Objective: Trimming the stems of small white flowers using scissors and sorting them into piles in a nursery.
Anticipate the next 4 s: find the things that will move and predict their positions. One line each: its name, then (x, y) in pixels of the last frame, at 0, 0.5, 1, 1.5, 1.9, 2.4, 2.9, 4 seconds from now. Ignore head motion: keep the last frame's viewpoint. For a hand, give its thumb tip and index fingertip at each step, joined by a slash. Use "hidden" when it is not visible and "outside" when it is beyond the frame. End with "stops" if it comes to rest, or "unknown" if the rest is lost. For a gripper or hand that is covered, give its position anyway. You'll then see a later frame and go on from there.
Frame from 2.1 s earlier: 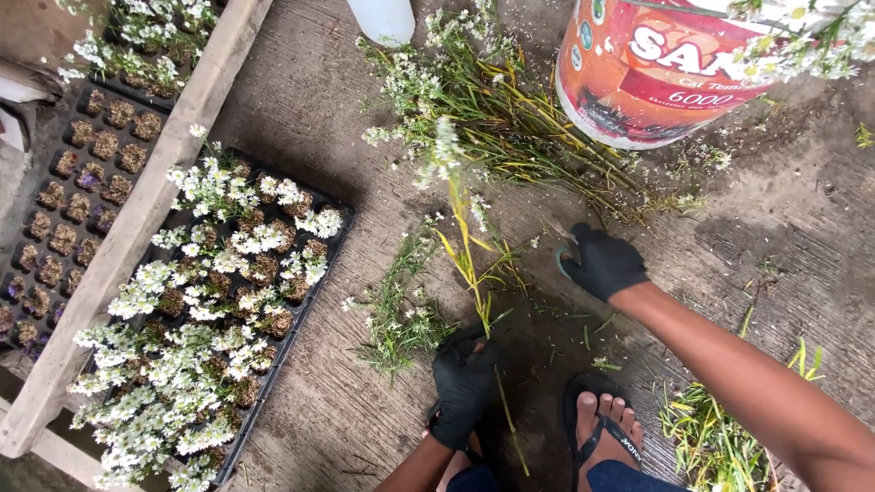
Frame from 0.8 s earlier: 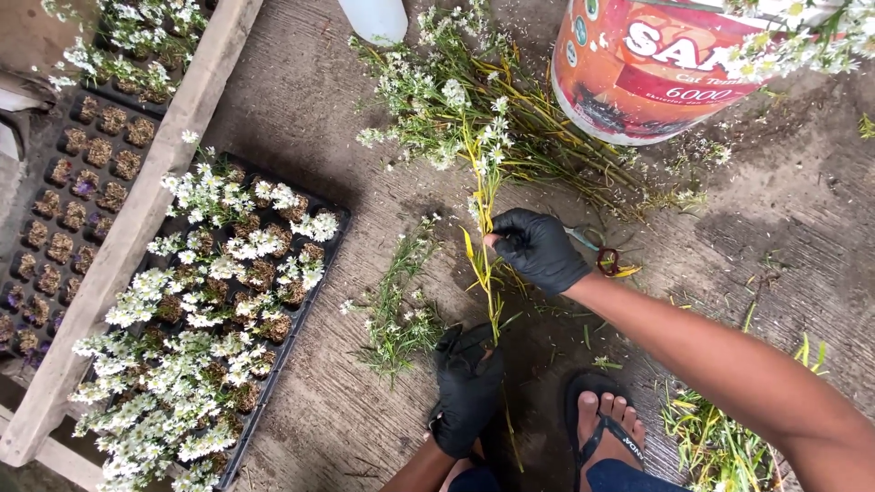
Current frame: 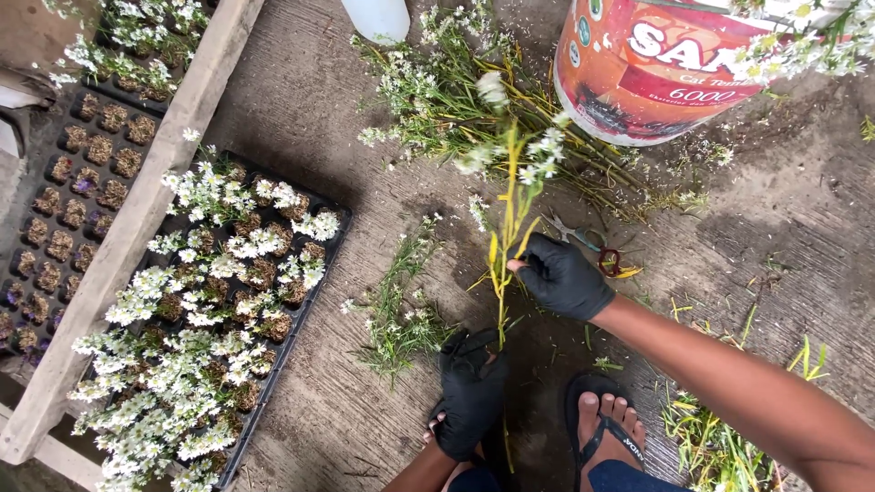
teal-handled scissors: (571, 235) (571, 235) (570, 239) (569, 249) (536, 284) (532, 281) (531, 281) (555, 276)
long flower stem with yellow leaves: (502, 284) (479, 287) (481, 286) (487, 290) (490, 294) (489, 294) (491, 295) (498, 320)
left hand: (497, 353)/(505, 348) (493, 343)/(499, 335) (499, 345)/(499, 333) (501, 354)/(499, 344) (496, 356)/(498, 349) (497, 357)/(501, 348) (499, 360)/(503, 352) (513, 375)/(513, 383)
right hand: (512, 264)/(510, 259) (580, 306)/(594, 308) (574, 263)/(585, 237) (571, 261)/(570, 246) (541, 302)/(540, 274) (532, 291)/(536, 266) (531, 291)/(534, 270) (561, 286)/(557, 271)

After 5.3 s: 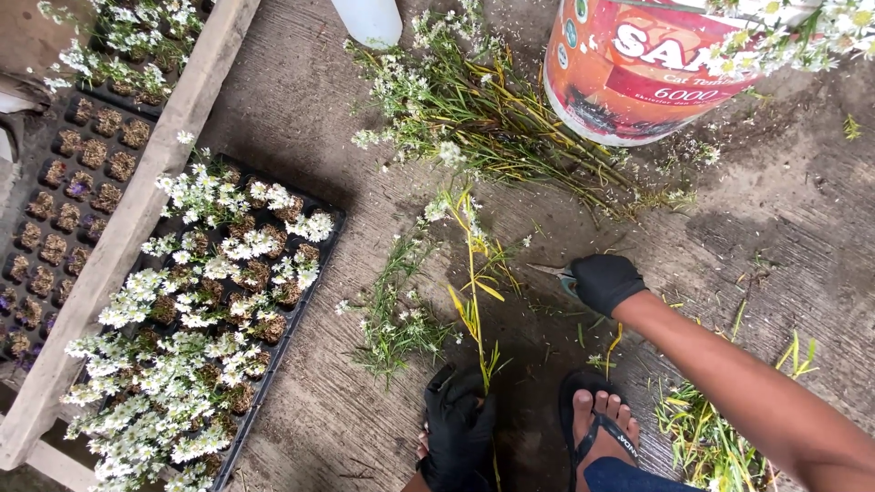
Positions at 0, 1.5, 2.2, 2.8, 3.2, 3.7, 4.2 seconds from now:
teal-handled scissors: (563, 276) (536, 262) (548, 254) (561, 247) hidden hidden hidden
long flower stem with yellow leaves: (477, 321) (484, 313) (485, 314) (489, 314) (495, 318) (501, 319) (505, 322)
left hand: (491, 388)/(483, 410) (497, 397)/(495, 406) (496, 400)/(494, 406) (500, 403)/(496, 398) (503, 409)/(500, 401) (506, 409)/(504, 414) (505, 412)/(482, 386)
right hand: (579, 285)/(585, 284) (537, 278)/(536, 263) (545, 268)/(549, 258) (553, 256)/(556, 261) (516, 200)/(511, 201) (504, 214)/(503, 221) (508, 224)/(507, 234)

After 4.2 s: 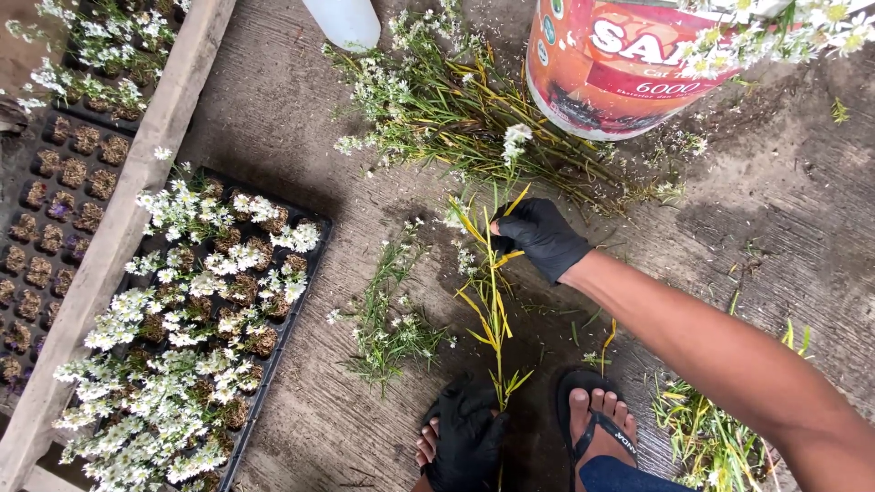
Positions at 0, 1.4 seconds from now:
left hand: (500, 415)/(476, 390) (491, 404)/(489, 415)
right hand: (492, 226)/(492, 236) (557, 266)/(560, 237)

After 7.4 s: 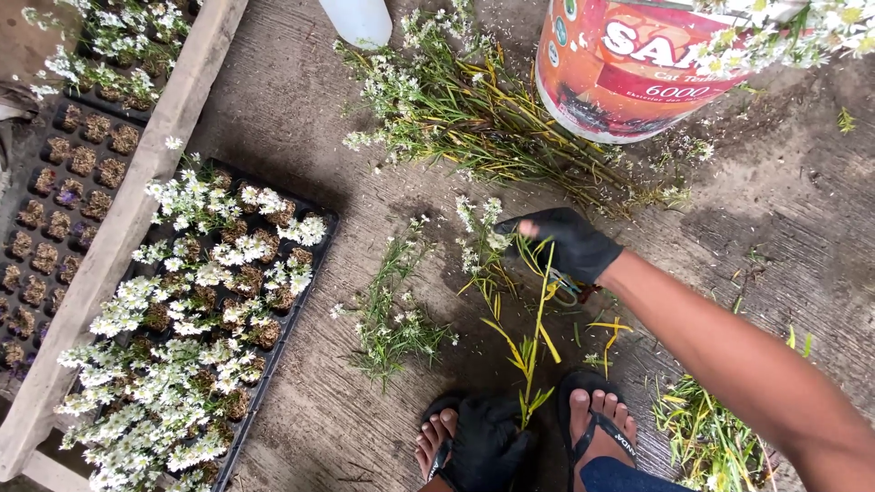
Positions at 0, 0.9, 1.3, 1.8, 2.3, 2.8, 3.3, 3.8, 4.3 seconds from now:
teal-handled scissors: (562, 284) (562, 284) (562, 284) (562, 284) (556, 278) (558, 280) (523, 337) (524, 331) (538, 307)
long flower stem with yellow leaves: (533, 348) (526, 352) (521, 353) (518, 354) (492, 358) (500, 355) (502, 369) (506, 369) (496, 361)
small white flower sprig: hidden (487, 292) (483, 291) (472, 317) (464, 319) (455, 328) (455, 330) (462, 335) (454, 335)
left hand: (512, 451)/(499, 447) (460, 263)/(471, 245) (491, 257)/(494, 248) (499, 268)/(497, 264) (490, 278)/(489, 265) (486, 293)/(485, 284) (486, 293)/(484, 287) (492, 299)/(488, 295) (496, 298)/(489, 289)
right hand: (520, 231)/(509, 229) (498, 272)/(485, 267) (492, 272)/(479, 263) (508, 253)/(491, 236) (562, 301)/(567, 272) (563, 290)/(559, 270) (534, 331)/(511, 350) (529, 320)/(518, 348) (536, 314)/(523, 299)

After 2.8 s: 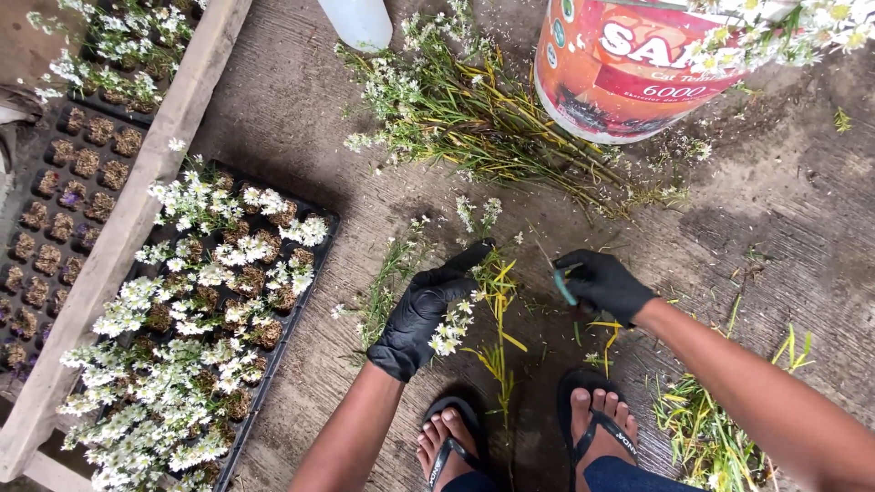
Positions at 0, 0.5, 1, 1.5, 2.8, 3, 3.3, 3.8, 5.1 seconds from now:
teal-handled scissors: (558, 276) (522, 328) (524, 322) (538, 301) (597, 286) stops
long flower stem with yellow leaves: (500, 348) (502, 362) (506, 362) (496, 354) (508, 362) (513, 345) (554, 264) (747, 379) hidden
small white flower sprig: (455, 323) (456, 324) (462, 329) (455, 328) (470, 332) (470, 328) (463, 316) (455, 315) (469, 325)
left hand: (486, 288)/(485, 278) (486, 288)/(484, 282) (493, 293)/(488, 289) (496, 292)/(490, 284) (510, 295)/(505, 290) (507, 292)/(498, 285) (485, 274)/(480, 258) (470, 276)/(468, 237) (490, 283)/(484, 255)
right hand: (563, 287)/(559, 268) (534, 325)/(512, 344) (529, 314)/(518, 342) (535, 309)/(523, 295) (509, 310)/(509, 308) (512, 281)/(514, 287) (575, 200)/(574, 187) (690, 273)/(702, 282) (528, 310)/(520, 287)

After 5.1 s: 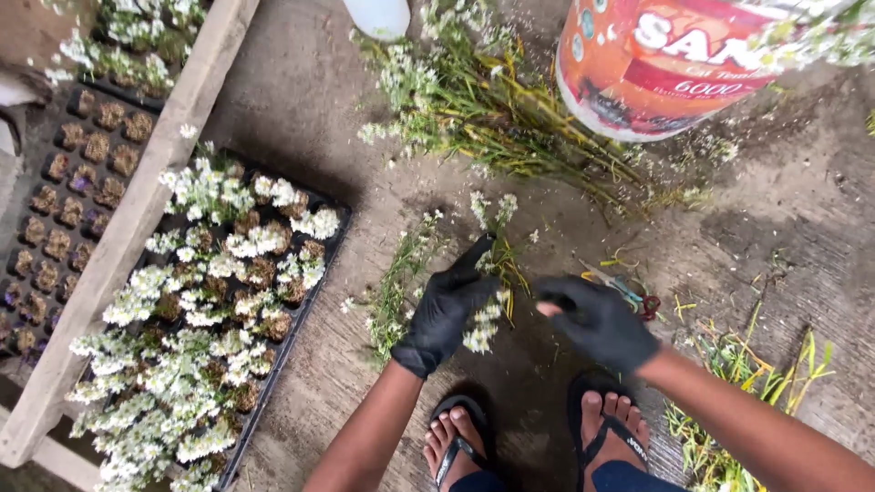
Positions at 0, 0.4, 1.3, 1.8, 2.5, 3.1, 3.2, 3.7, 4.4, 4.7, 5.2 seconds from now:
small white flower sprig: (485, 323) (497, 324) (496, 280) (493, 291) (486, 288) (492, 266) stops
left hand: (508, 280)/(502, 252) (518, 292)/(511, 273) (509, 283)/(502, 265) (501, 272)/(513, 275) (489, 266)/(501, 278) (503, 283)/(499, 275) (504, 284)/(498, 276) (500, 278)/(506, 279) (504, 287)/(519, 285) (505, 288)/(513, 278) (512, 286)/(518, 280)
right hand: (546, 309)/(537, 285) (524, 283)/(518, 281) (512, 245)/(503, 244) (504, 246)/(500, 248) (505, 258)/(502, 256) (504, 259)/(498, 257) (505, 256)/(501, 255) (554, 223)/(537, 206) (507, 259)/(507, 263) (502, 275)/(501, 269) (504, 269)/(502, 268)

